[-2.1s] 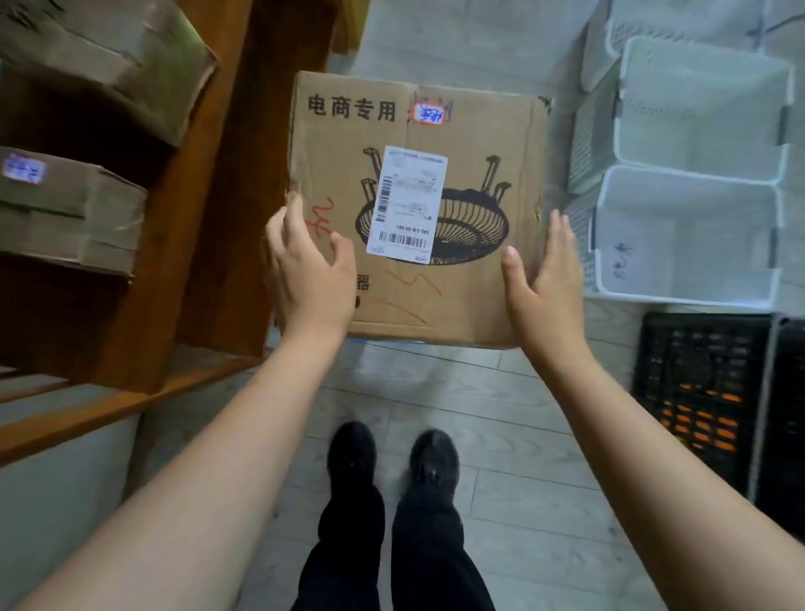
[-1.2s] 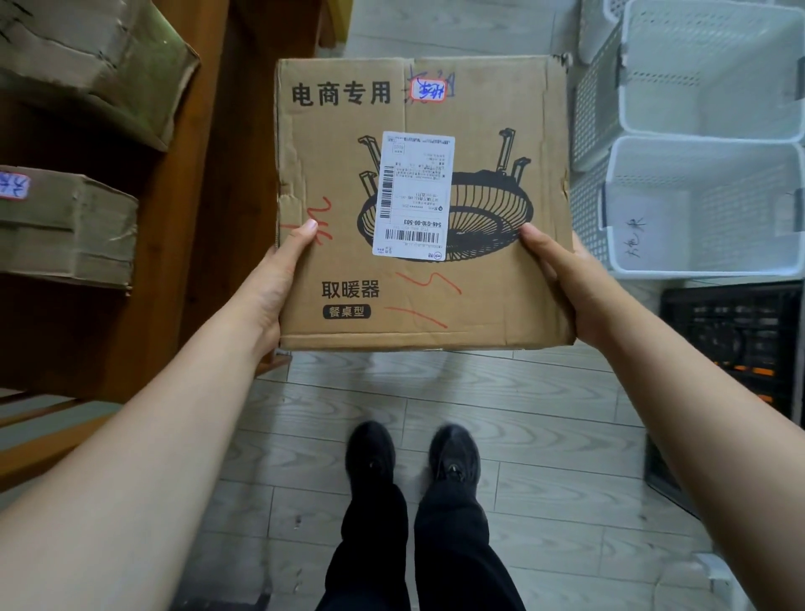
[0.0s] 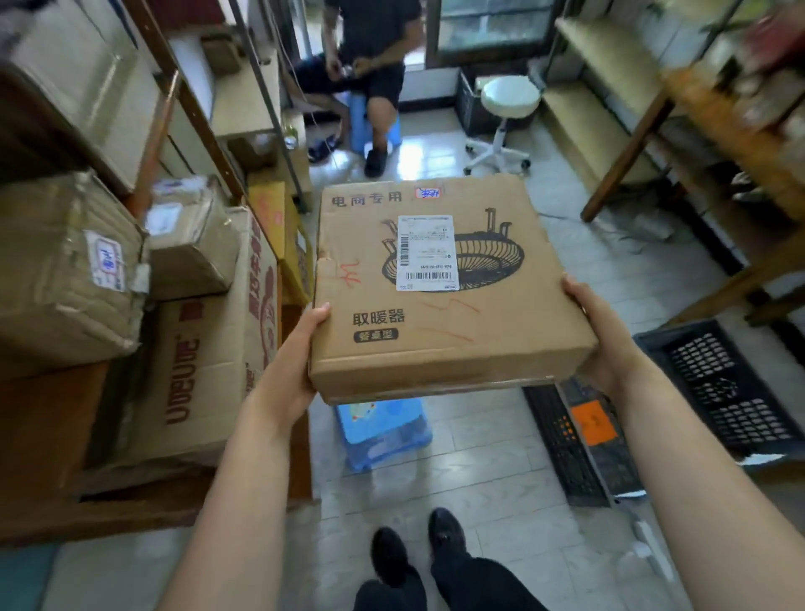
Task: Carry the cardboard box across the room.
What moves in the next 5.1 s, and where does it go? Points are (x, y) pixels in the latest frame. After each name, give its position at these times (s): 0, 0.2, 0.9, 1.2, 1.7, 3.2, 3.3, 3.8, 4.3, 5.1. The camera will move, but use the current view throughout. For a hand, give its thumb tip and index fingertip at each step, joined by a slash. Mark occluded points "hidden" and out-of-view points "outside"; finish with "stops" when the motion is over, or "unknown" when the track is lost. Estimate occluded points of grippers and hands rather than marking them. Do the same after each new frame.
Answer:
cardboard box with heater print: (440, 283) (442, 269) (472, 183) (510, 108) (511, 42) outside outside outside outside outside
left hand: (331, 309)/(352, 306) (313, 295)/(338, 290) (354, 205)/(369, 203) (416, 129)/(425, 137) (431, 64)/(438, 73) outside outside outside outside outside
right hand: (560, 282)/(528, 289) (578, 268)/(539, 272) (595, 173)/(562, 183) (610, 91)/(584, 101) (595, 24)/(572, 34) outside outside outside outside outside

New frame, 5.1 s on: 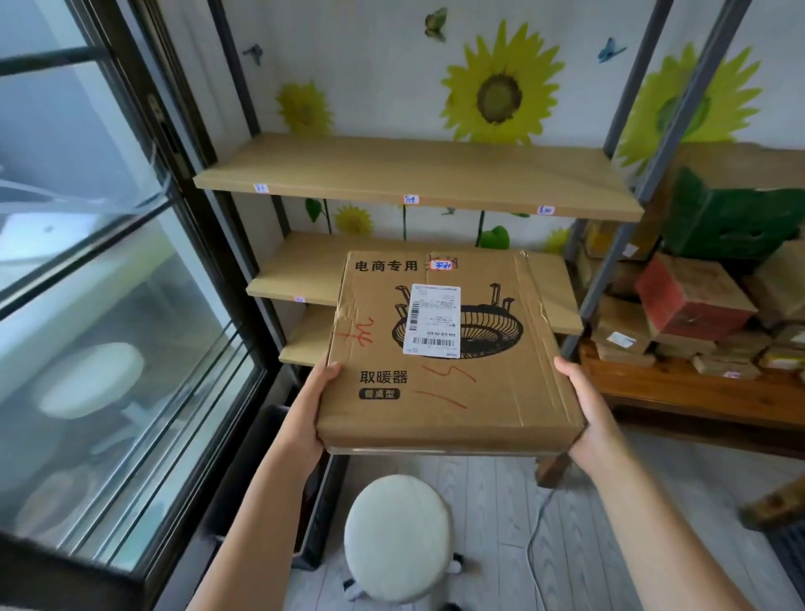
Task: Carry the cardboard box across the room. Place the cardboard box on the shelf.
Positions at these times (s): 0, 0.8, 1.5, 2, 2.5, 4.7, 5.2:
cardboard box with heater print: (447, 349) (419, 285) (390, 272) (371, 275) (372, 265) hidden (407, 279)
left hand: (343, 365)/(356, 362) (332, 300)/(345, 301) (314, 281)/(329, 282) (304, 294)/(317, 297) (331, 297)/(322, 298) unknown
right hand: (551, 358)/(536, 364) (514, 310)/(507, 317) (492, 288)/(482, 303) (470, 295)/(461, 301) (418, 287)/(421, 312) unknown

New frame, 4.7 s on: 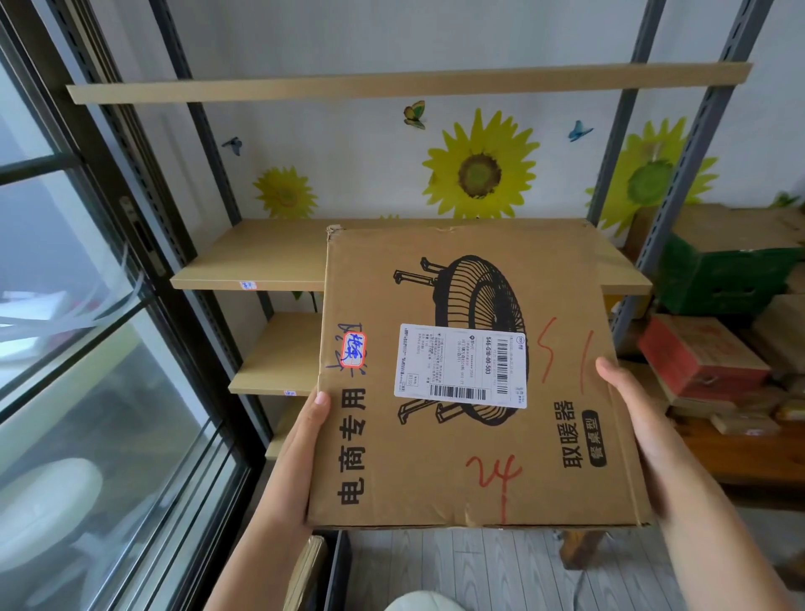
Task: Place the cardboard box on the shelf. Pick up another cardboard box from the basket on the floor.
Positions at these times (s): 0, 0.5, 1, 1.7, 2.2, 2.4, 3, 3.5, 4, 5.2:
cardboard box with heater print: hidden (451, 417) (434, 445) (398, 378) (418, 331) (417, 327) (413, 341) stops

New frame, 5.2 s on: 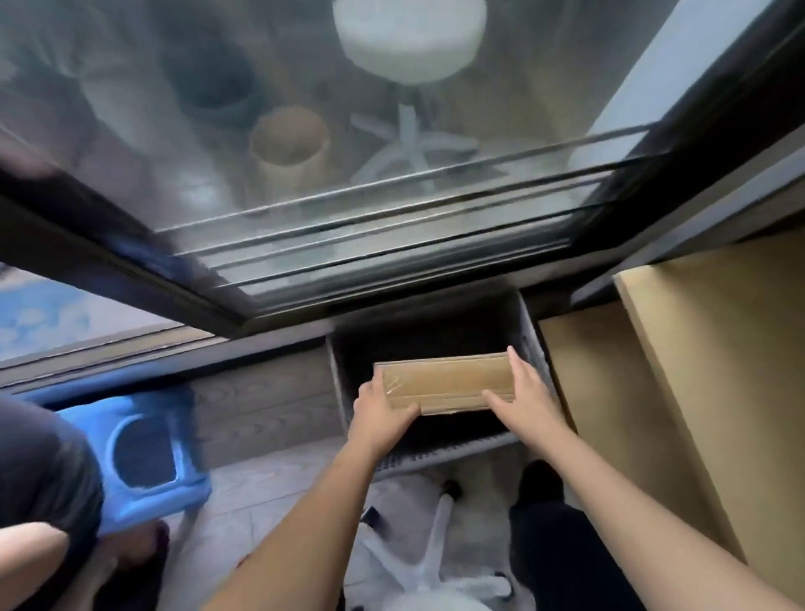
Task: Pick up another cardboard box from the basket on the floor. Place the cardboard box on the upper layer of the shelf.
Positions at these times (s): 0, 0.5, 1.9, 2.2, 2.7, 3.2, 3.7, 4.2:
plain cardboard box with 5426 label: (445, 383) (446, 379) (448, 344) (467, 340) (511, 326) (570, 318) outside hidden
left hand: (422, 404)/(393, 371) (423, 420)/(418, 355) (410, 416)/(400, 370) (411, 446)/(397, 386) (429, 477)/(421, 404) (462, 540)/(471, 467) outside unknown
right hand: (482, 390)/(509, 346) (472, 404)/(483, 349) (507, 414)/(550, 379) (517, 429)/(537, 401) (586, 471)/(557, 443) (736, 590)/(687, 507) unknown

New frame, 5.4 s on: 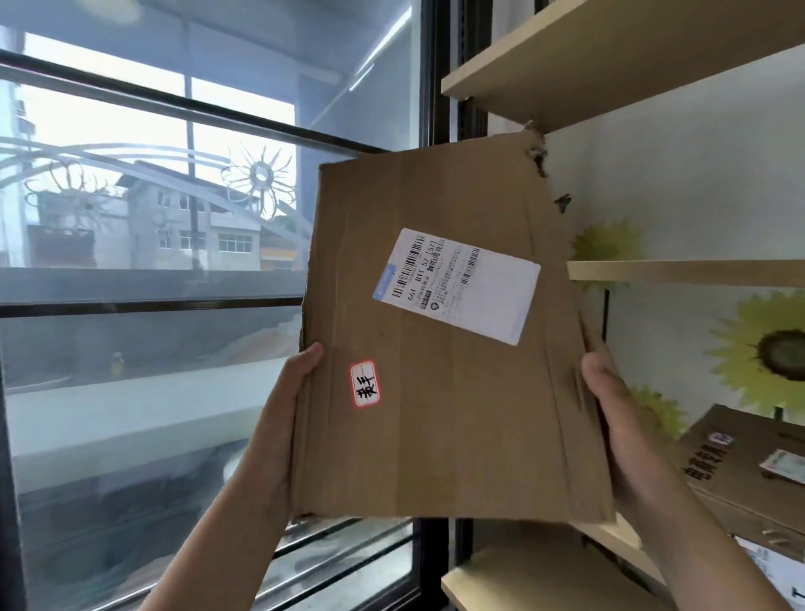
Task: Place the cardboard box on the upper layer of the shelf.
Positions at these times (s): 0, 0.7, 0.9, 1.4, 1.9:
plain cardboard box with 5426 label: (447, 334) (510, 190) (518, 176) (521, 222) (523, 224)
left hand: (333, 351)/(372, 359) (373, 165)/(436, 175) (455, 169)/(451, 168) (484, 208)/(464, 228) (479, 235)/(462, 235)
right hand: (590, 361)/(555, 309) (566, 159)/(633, 93) (572, 115)/(618, 82) (539, 178)/(581, 161) (537, 197)/(584, 171)

